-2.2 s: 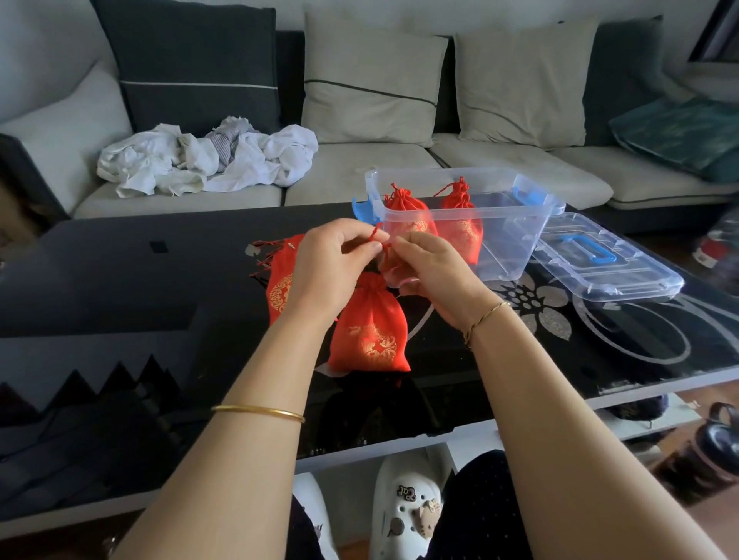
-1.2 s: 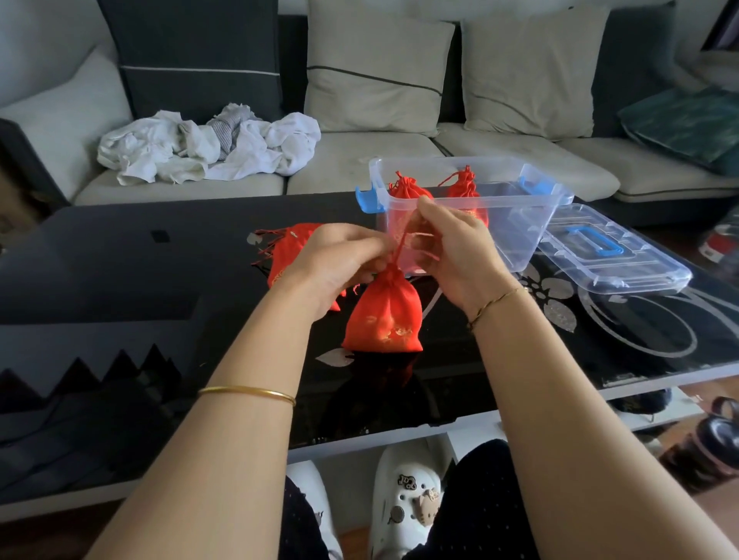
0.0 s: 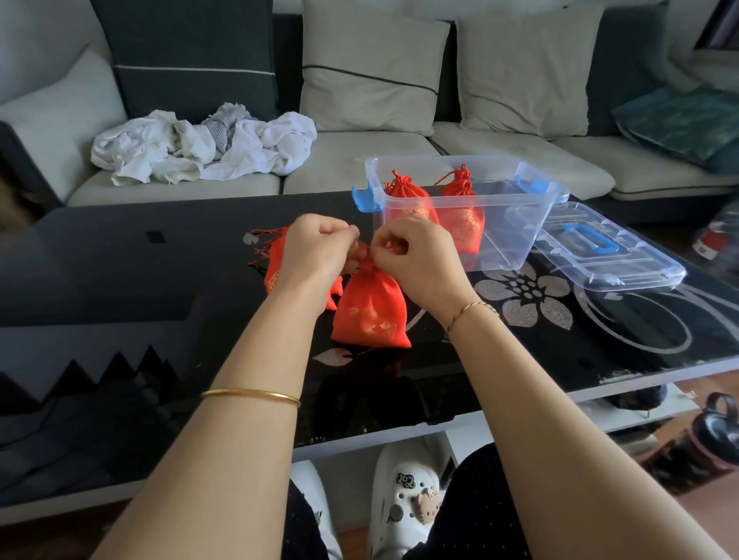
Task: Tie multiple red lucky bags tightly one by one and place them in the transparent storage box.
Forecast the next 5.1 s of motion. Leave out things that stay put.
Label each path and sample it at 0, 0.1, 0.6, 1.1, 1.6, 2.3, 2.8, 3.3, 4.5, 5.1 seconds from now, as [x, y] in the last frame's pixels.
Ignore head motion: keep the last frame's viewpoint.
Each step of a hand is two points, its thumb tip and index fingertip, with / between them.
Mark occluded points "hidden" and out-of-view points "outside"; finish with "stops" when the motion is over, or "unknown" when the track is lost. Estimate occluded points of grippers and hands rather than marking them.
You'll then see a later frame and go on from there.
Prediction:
red lucky bag with gold emblem: [371, 307] [376, 305] [392, 307] [375, 298] [468, 211] hidden hidden hidden hidden hidden
red lucky bag with gold emblem: [275, 266] [275, 266] [275, 266] [275, 266] [275, 266] [275, 266] [300, 278] [329, 277] [362, 282] [361, 282]
left hand: [350, 232]/[356, 231] [348, 226]/[345, 214] [389, 242]/[386, 236] [363, 235]/[369, 246] [394, 181]/[405, 189] [368, 167]/[380, 162] [277, 274]/[261, 267] [319, 264]/[310, 278] [307, 237]/[321, 245] [282, 243]/[293, 252]
right hand: [377, 249]/[372, 253] [385, 244]/[384, 256] [389, 244]/[390, 249] [404, 253]/[409, 241] [475, 176]/[473, 185] [479, 178]/[476, 185] [341, 268]/[328, 268] [320, 292]/[342, 292] [423, 250]/[404, 255] [435, 239]/[427, 245]

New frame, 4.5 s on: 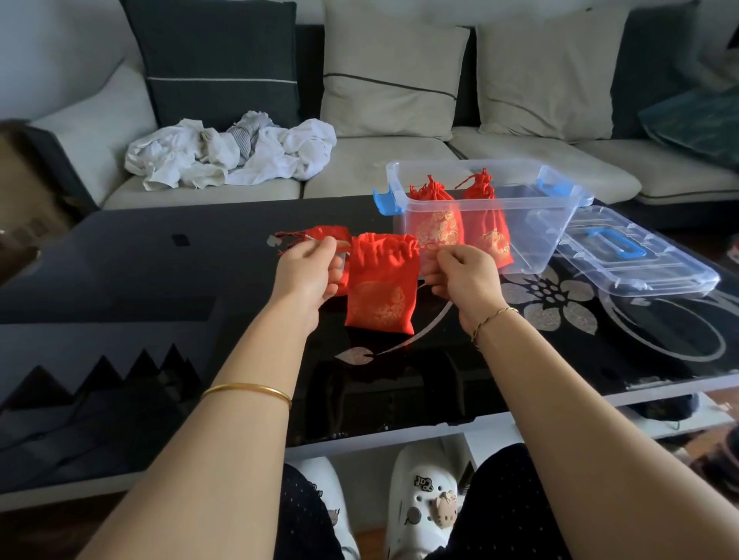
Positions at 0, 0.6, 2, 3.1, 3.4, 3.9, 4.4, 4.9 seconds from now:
red lucky bag with gold emblem: [382, 284] [381, 284] [386, 301] [383, 315] [385, 312] [392, 299] [390, 314] [385, 307]
left hand: [332, 238]/[346, 246] [308, 244]/[318, 253] [411, 218]/[420, 224] [389, 222]/[405, 203] [372, 225]/[388, 223] [356, 218]/[364, 233] [413, 243]/[408, 260] [382, 236]/[392, 244]
right hand: [444, 253]/[426, 257] [457, 241]/[449, 248] [411, 209]/[400, 236] [398, 232]/[386, 245] [427, 211]/[414, 235] [441, 240]/[441, 253] [417, 193]/[396, 231] [384, 258]/[391, 247]

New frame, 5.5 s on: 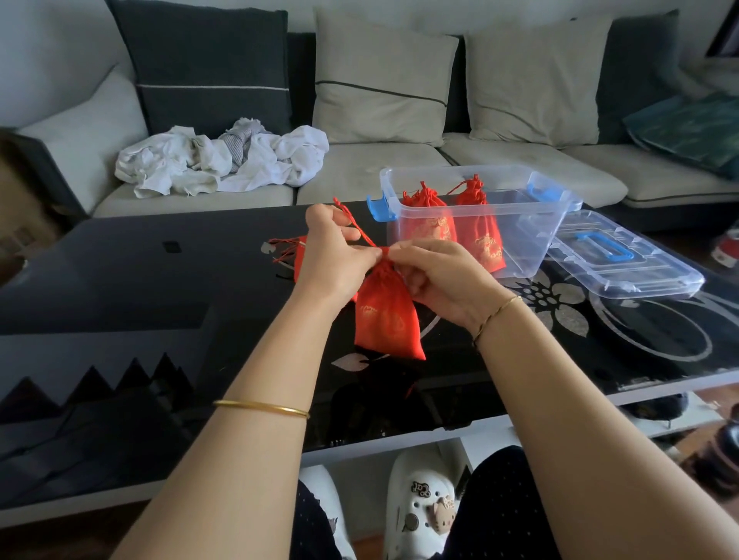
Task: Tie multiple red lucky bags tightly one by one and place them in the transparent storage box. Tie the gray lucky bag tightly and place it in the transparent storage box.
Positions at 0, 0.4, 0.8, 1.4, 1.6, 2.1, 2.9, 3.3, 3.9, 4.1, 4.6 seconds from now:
red lucky bag with gold emblem: [387, 311] [393, 310] [389, 312] [386, 303] [392, 294] [502, 160] [495, 178] [491, 232] [498, 238] stops
small gray drawstring bag: hidden hidden hidden hidden [320, 263] [320, 263] [320, 263] [320, 263] [320, 263] [320, 269] [329, 274]
left hand: [382, 246]/[346, 217] [390, 259]/[382, 210] [390, 259]/[388, 252] [376, 240]/[380, 251] [405, 228]/[409, 241] [462, 139]/[471, 145] [449, 176]/[458, 178] [445, 179]/[456, 179] [327, 252]/[309, 255] [310, 284]/[296, 269] [330, 274]/[326, 283]
right hand: [387, 252]/[386, 257] [396, 258]/[402, 259] [397, 258]/[396, 259] [414, 257]/[421, 250] [417, 271]/[420, 271] [536, 114]/[521, 113] [548, 139]/[531, 142] [521, 178]/[522, 181] [388, 259]/[373, 253] [359, 289]/[349, 280] [346, 287]/[343, 283]

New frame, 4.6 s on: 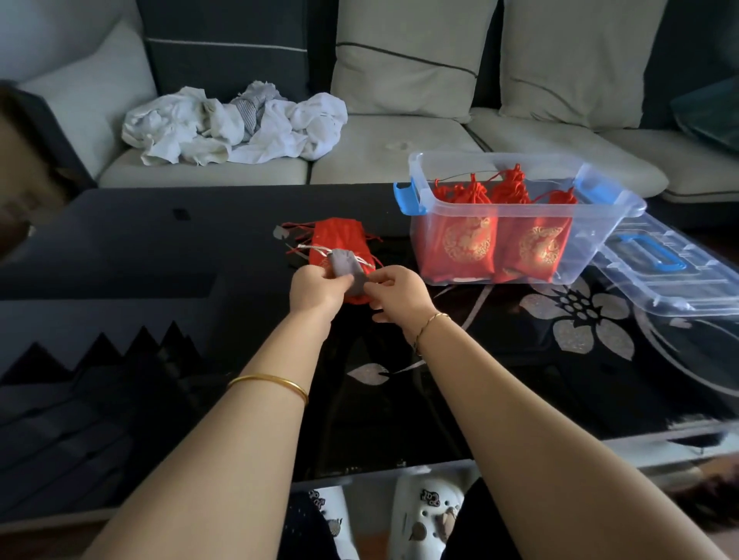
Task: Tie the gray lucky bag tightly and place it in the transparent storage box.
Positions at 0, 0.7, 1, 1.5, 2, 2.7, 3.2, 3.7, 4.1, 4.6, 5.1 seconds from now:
small gray drawstring bag: [348, 270] [385, 288] [392, 298] [397, 304] [397, 314] [407, 306] [421, 347] [421, 345] [415, 329] [401, 329] [401, 323]
left hand: [349, 272]/[343, 279] [369, 260]/[372, 271] [366, 267]/[373, 275] [364, 275]/[372, 284] [364, 280]/[372, 284] [351, 239]/[372, 265] [423, 296]/[422, 304] [402, 287]/[404, 293] [405, 295]/[399, 285] [384, 277]/[394, 261] [397, 266]/[404, 261]
right hand: [365, 286]/[363, 281] [392, 305]/[398, 300] [414, 303]/[411, 297] [422, 286]/[415, 291] [440, 285]/[435, 296] [442, 300]/[444, 309] [424, 260]/[417, 283] [418, 284]/[406, 295] [429, 301]/[403, 282] [401, 295]/[395, 301] [406, 283]/[393, 286]

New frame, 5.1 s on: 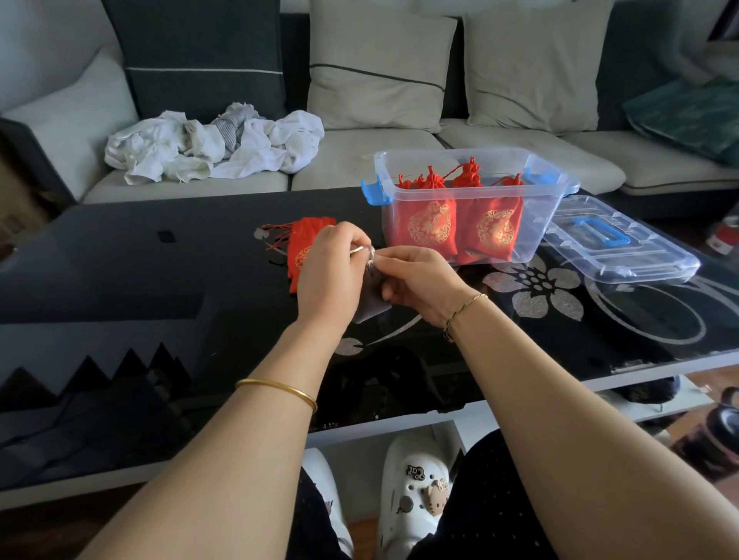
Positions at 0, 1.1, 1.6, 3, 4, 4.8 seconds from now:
small gray drawstring bag: [371, 297] [381, 288] [383, 283] [394, 309] [369, 302] [381, 302]
left hand: [362, 243]/[368, 239] [370, 252]/[373, 257] [378, 236]/[386, 256] [368, 256]/[372, 261] [352, 253]/[339, 227] [368, 249]/[369, 259]
right hand: [372, 259]/[361, 262] [405, 244]/[399, 253] [401, 266]/[395, 272] [377, 269]/[377, 264] [375, 256]/[367, 267] [380, 260]/[373, 265]

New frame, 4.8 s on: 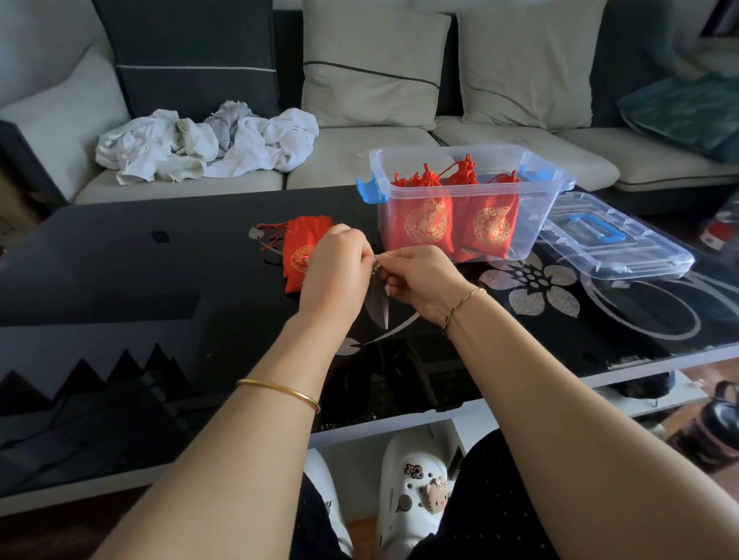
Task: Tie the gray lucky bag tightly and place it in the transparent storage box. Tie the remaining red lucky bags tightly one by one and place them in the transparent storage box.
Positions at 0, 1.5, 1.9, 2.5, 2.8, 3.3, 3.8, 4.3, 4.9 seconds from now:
small gray drawstring bag: [378, 301] [412, 187] hidden hidden hidden hidden hidden hidden hidden
small plain red drawstring bag: hidden [352, 274] [357, 292] [378, 291] [384, 297] [362, 299] [363, 291] [361, 285] [352, 309]
left hand: [364, 248]/[365, 258] [349, 272]/[333, 253] [337, 299]/[342, 296] [348, 284]/[347, 251] [334, 278]/[339, 277] [292, 261]/[294, 265] [267, 248]/[274, 275] [278, 200]/[302, 209] [375, 237]/[381, 244]
right hand: [377, 259]/[370, 264] [440, 163]/[439, 170] [386, 270]/[384, 286] [386, 285]/[382, 274] [406, 294]/[405, 286] [440, 257]/[429, 254] [450, 239]/[443, 256] [454, 215]/[445, 225] [395, 202]/[374, 233]

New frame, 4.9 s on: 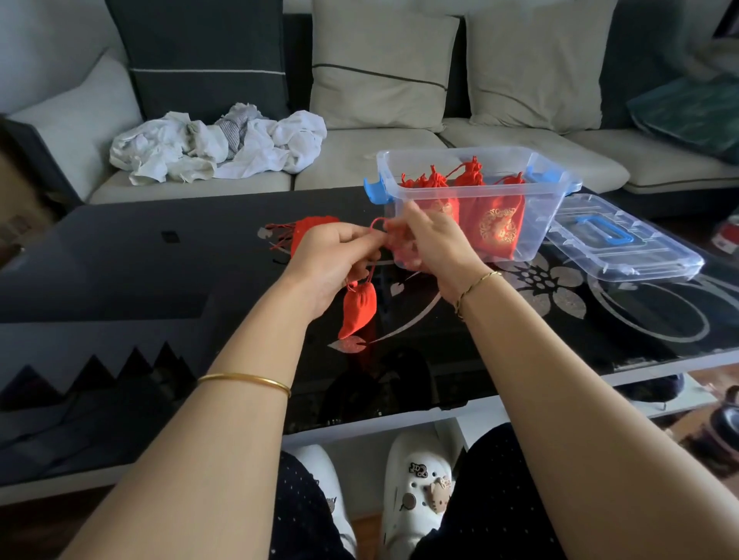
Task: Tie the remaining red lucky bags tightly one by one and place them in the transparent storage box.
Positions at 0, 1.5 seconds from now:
small plain red drawstring bag: [358, 307] [381, 305]
left hand: [382, 236]/[387, 243] [371, 232]/[384, 225]
right hand: [401, 203]/[380, 232] [396, 236]/[384, 252]

